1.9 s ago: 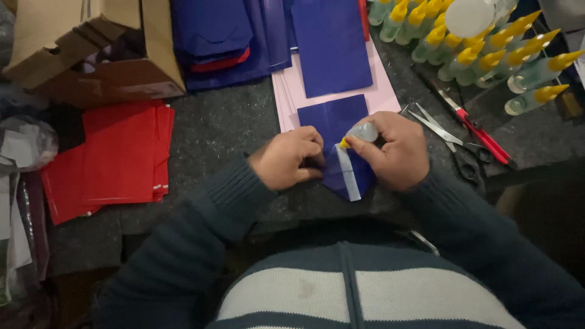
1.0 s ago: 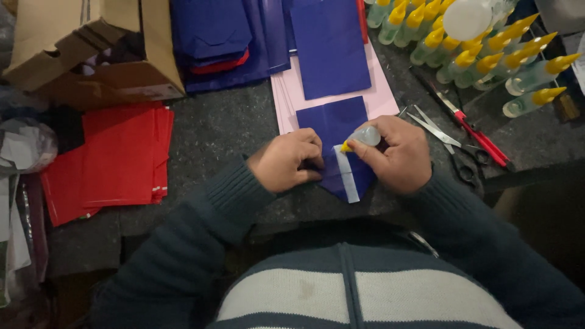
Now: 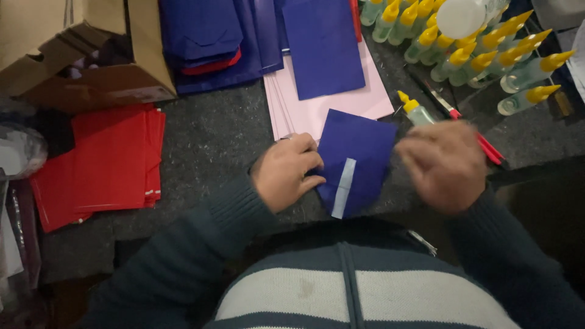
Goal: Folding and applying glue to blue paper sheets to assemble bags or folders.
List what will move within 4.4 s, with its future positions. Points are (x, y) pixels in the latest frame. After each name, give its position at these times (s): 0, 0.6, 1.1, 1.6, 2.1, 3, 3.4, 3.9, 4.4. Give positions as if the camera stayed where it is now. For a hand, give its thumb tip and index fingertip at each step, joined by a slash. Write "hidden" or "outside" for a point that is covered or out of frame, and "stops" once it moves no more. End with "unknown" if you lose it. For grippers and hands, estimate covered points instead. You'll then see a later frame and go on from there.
left hand: (320, 183)/(316, 168) (321, 206)/(325, 190) (323, 203)/(324, 192) (330, 202)/(325, 197) (335, 197)/(327, 196) (336, 197)/(346, 189) (334, 200)/(343, 187) (331, 207)/(334, 186) (328, 186)/(321, 166)
right hand: (403, 153)/(405, 148) (366, 222)/(360, 203) (372, 212)/(371, 199) (370, 206)/(370, 197) (370, 197)/(376, 197) (373, 199)/(371, 192) (378, 211)/(369, 190) (373, 220)/(373, 198) (375, 183)/(384, 166)

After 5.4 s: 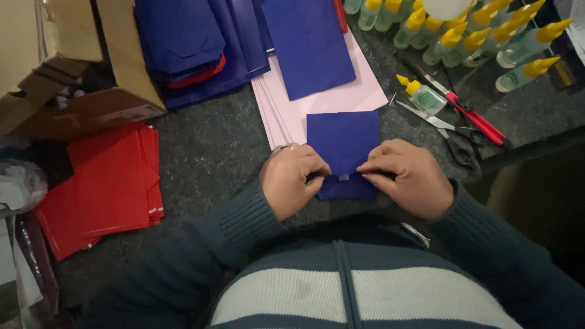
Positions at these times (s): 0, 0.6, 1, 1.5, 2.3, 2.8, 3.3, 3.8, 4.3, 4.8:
blue paper bag with folded bottom: (344, 154) (341, 155) (341, 154) (341, 154) (344, 155) (343, 154) (343, 152) (343, 152) (339, 150) (310, 131)
left hand: (320, 178)/(323, 173) (319, 190)/(325, 180) (319, 189)/(326, 178) (317, 190)/(333, 179) (323, 193)/(334, 182) (322, 189)/(335, 180) (315, 184)/(321, 173) (311, 187)/(310, 179) (329, 231)/(340, 175) (336, 218)/(309, 151)
right hand: (367, 180)/(362, 169) (372, 186)/(359, 178) (369, 188)/(359, 175) (371, 191)/(357, 177) (363, 209)/(351, 182) (386, 186)/(378, 168) (355, 209)/(348, 177) (353, 208)/(346, 178) (357, 210)/(355, 174) (378, 190)/(381, 157)

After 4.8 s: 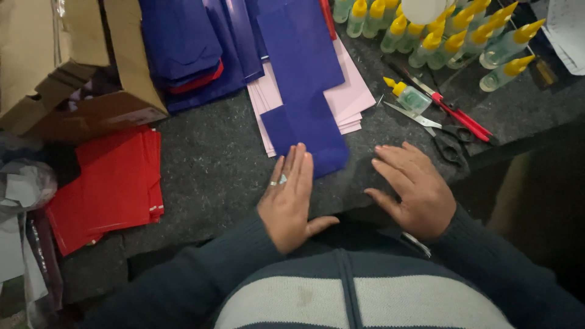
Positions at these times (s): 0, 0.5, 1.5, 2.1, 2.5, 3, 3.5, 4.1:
blue paper bag with folded bottom: (306, 135) (312, 138) (303, 132) (318, 146) stops
left hand: (331, 220)/(305, 154) (315, 180)/(297, 121) (382, 178)/(372, 94) (305, 172)/(306, 165) (305, 181)/(303, 173) (345, 218)/(347, 147) (342, 219)/(345, 151) (284, 148)/(270, 115)
right hand: (372, 193)/(375, 161) (388, 167)/(388, 146) (387, 154)/(388, 140) (392, 145)/(392, 133) (393, 146)/(395, 144) (396, 142)/(397, 142) (397, 138)/(397, 137) (398, 139)/(398, 134)

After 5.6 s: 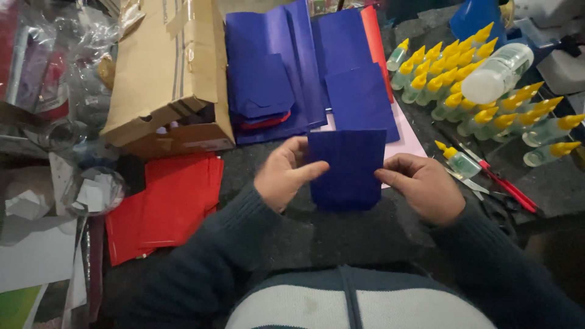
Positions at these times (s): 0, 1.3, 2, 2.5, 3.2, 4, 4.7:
blue paper bag with folded bottom: (346, 170) (265, 92) stops
flat blue paper sleeve: (360, 102) (358, 111) (361, 140) (358, 141) (353, 145) (359, 138) (356, 139)
left hand: (323, 166)/(323, 144) (327, 156)/(328, 134) (346, 186)/(347, 173) (343, 186)/(343, 182) (332, 192)/(340, 183) (338, 164)/(335, 145) (333, 166)/(333, 148)
right hand: (380, 176)/(377, 177) (378, 139)/(392, 124) (393, 161)/(394, 144) (384, 186)/(388, 157) (383, 192)/(373, 176) (386, 156)/(391, 153) (377, 151)/(388, 154)

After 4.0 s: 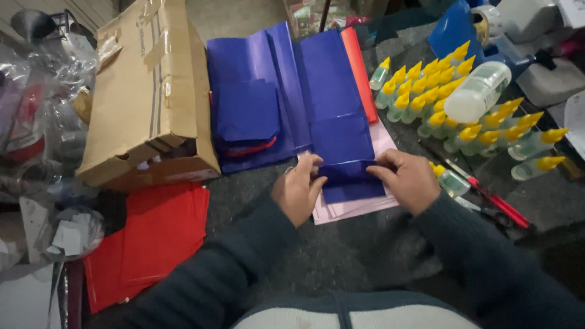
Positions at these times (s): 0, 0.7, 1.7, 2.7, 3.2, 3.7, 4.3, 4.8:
left hand: (324, 180)/(320, 162) (319, 182)/(318, 165) (323, 186)/(339, 173) (321, 199)/(334, 185) (317, 186)/(320, 175) (350, 185)/(346, 155) (343, 174)/(353, 158) (348, 186)/(357, 175)
right hand: (371, 170)/(376, 166) (362, 165)/(373, 167) (356, 199)/(358, 178) (358, 204)/(361, 183) (372, 185)/(379, 179) (365, 189)/(378, 157) (367, 186)/(381, 159) (369, 188)/(376, 162)

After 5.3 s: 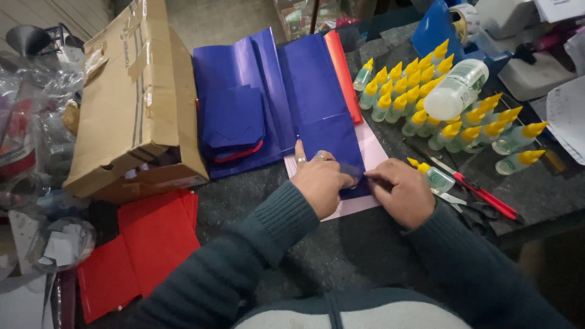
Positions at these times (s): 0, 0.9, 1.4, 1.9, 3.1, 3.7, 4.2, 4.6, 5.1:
left hand: (333, 198)/(353, 185) (332, 204)/(345, 191) (332, 214)/(343, 186) (333, 215)/(335, 189) (324, 220)/(337, 212) stops
right hand: (372, 184)/(367, 175) (373, 195)/(361, 178) (370, 199)/(360, 181) (367, 201)/(360, 181) (367, 209)/(352, 190) (372, 211)/(355, 196) (379, 203)/(366, 192) (376, 204)/(367, 192) (370, 202)/(357, 190)

